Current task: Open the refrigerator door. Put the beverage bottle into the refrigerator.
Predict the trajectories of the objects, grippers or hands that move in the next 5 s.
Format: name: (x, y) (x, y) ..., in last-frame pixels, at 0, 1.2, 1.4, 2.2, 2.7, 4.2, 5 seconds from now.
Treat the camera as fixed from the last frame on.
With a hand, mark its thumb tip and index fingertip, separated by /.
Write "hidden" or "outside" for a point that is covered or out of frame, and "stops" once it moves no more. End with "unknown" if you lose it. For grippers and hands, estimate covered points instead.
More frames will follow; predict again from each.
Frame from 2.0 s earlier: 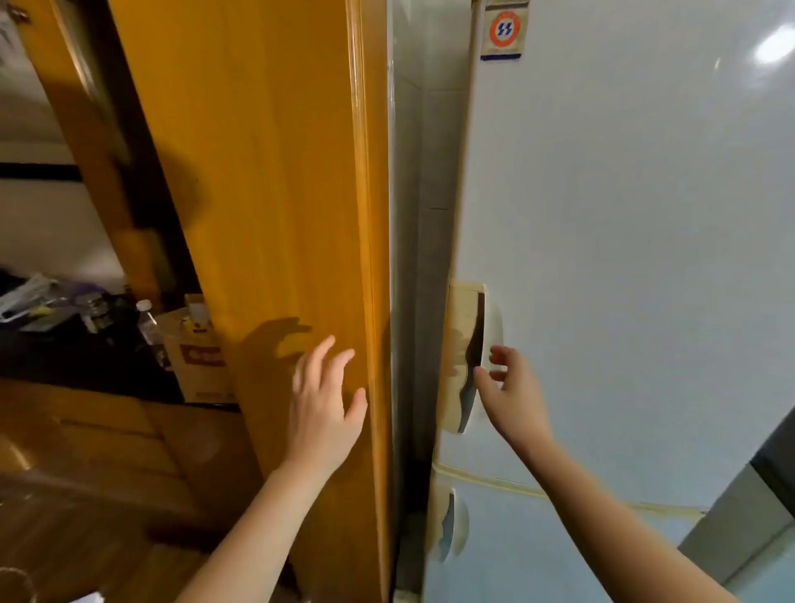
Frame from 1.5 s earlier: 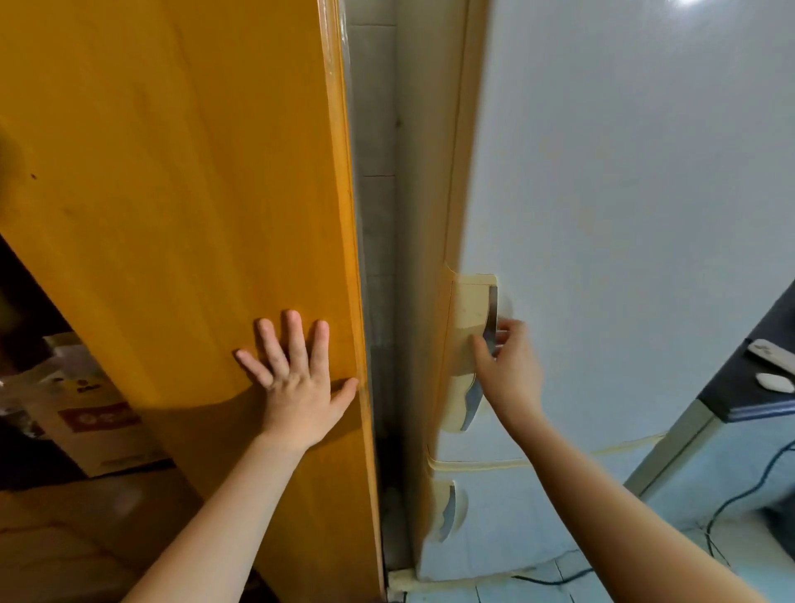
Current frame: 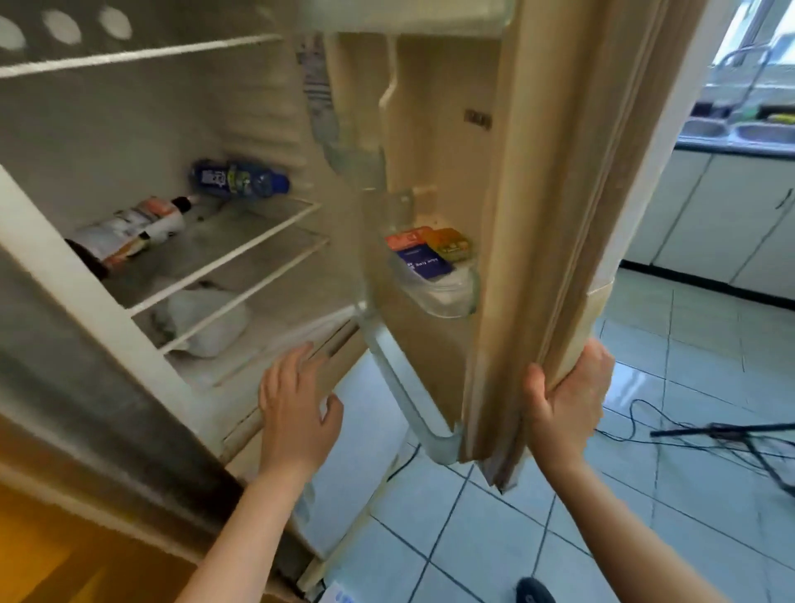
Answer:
white refrigerator door: (509, 211) (538, 101) (526, 93) (505, 91) (496, 84) stops
iced tea bottle with black cap: (127, 234) (127, 234) (127, 234) (127, 234) (127, 234) (145, 217) (124, 202)
blue sports drink bottle: (236, 180) (236, 180) (236, 180) (236, 180) (236, 180) (240, 180) (224, 154)
left hand: (330, 399)/(324, 360) (458, 182)/(440, 129) (454, 174)/(438, 120) (457, 166)/(455, 123) (313, 249)/(309, 234) (166, 226)/(132, 189) (160, 210)/(93, 196)
right hand: (535, 364)/(567, 334) (580, 181)/(584, 153) (570, 174)/(577, 145) (547, 152)/(558, 123) (417, 219)/(409, 206) (281, 192)/(272, 175) (201, 99)/(205, 93)

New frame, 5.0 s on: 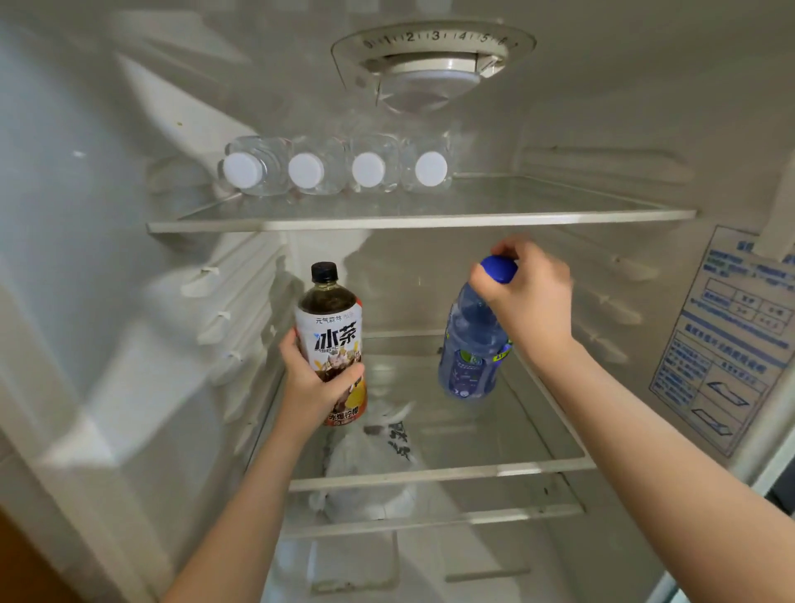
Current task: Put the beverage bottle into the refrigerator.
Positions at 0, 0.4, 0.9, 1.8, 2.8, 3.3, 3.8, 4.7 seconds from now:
iced tea bottle with black cap: (332, 348) (327, 345) (326, 329) (322, 294) (319, 295) (327, 310) hidden hidden
blue sports drink bottle: (477, 333) (469, 324) (468, 319) (480, 291) (481, 286) (477, 298) (477, 298) hidden
left hand: (362, 370)/(310, 329) (352, 371)/(314, 316) (349, 358)/(301, 325) (340, 335)/(296, 312) (332, 342)/(316, 323) (390, 451)/(403, 439) outside unknown
right hand: (481, 267)/(493, 259) (468, 264)/(483, 235) (447, 352)/(482, 318) (459, 335)/(498, 328) (469, 343)/(498, 337) (525, 484)/(521, 470) outside unknown

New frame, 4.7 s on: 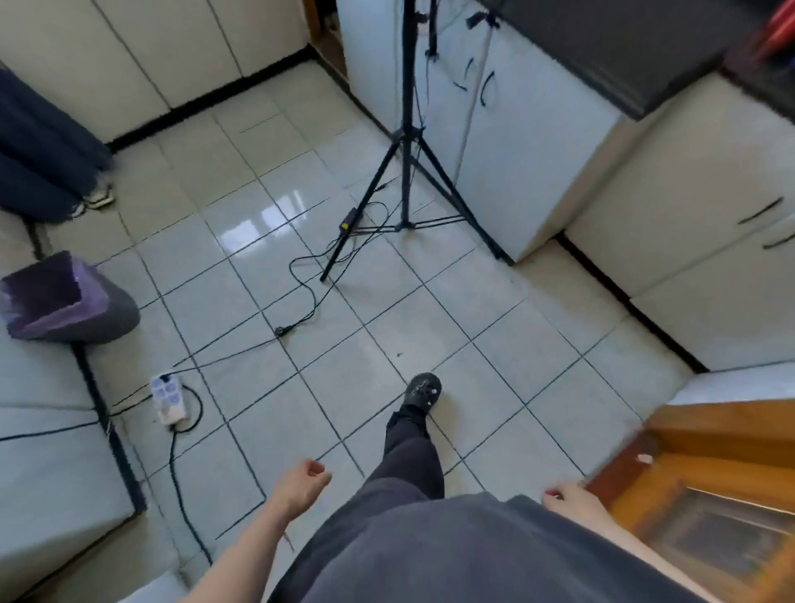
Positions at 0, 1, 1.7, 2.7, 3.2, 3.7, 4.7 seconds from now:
Pepsi bottle with blue cap: hidden outside outside outside outside outside (398, 320)
green bottle with green cap: hidden outside outside outside outside outside (430, 198)
left hand: (328, 474)/(325, 476) (667, 246)/(652, 249) outside outside outside outside (349, 292)/(349, 286)
right hand: (546, 498)/(541, 509) outside outside outside outside outside (407, 127)/(395, 152)

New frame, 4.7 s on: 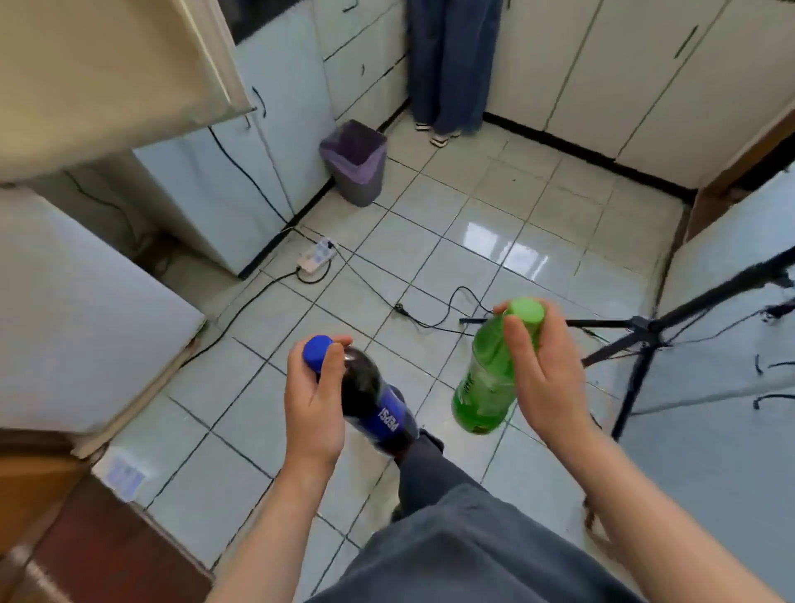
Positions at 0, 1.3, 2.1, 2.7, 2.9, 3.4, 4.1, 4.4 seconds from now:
Pepsi bottle with blue cap: (369, 400) outside outside outside outside outside outside outside
green bottle with green cap: (492, 373) outside outside outside outside outside outside outside
left hand: (336, 342)/(346, 339) outside outside outside outside outside outside outside
right hand: (509, 313)/(499, 315) outside outside outside outside outside outside outside

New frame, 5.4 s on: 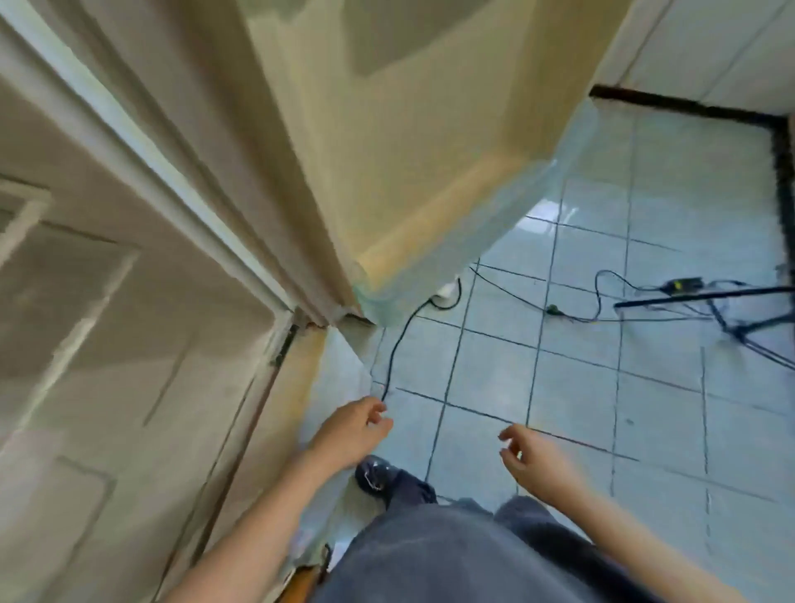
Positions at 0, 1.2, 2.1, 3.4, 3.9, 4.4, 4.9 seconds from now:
left hand: (391, 418)/(387, 404) outside outside unknown
right hand: (501, 445)/(498, 434) outside outside unknown

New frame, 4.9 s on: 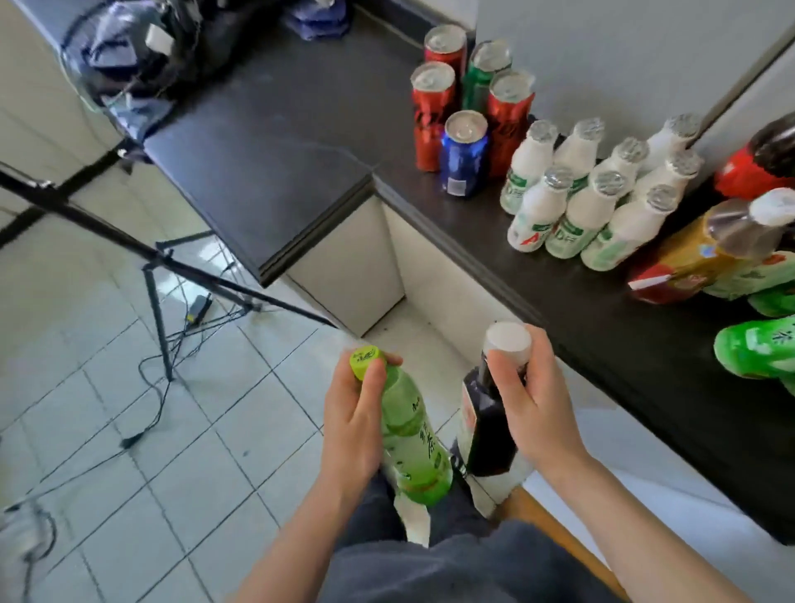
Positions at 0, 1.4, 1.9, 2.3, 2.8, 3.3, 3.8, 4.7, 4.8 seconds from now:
green tea bottle with yellow-green cap: (405, 429) outside outside outside hidden hidden hidden hidden hidden
dark bottle with white cap: (489, 408) outside outside outside hidden hidden hidden hidden hidden
left hand: (378, 353)/(399, 362) outside outside unknown
right hand: (487, 354)/(490, 346) outside outside unknown

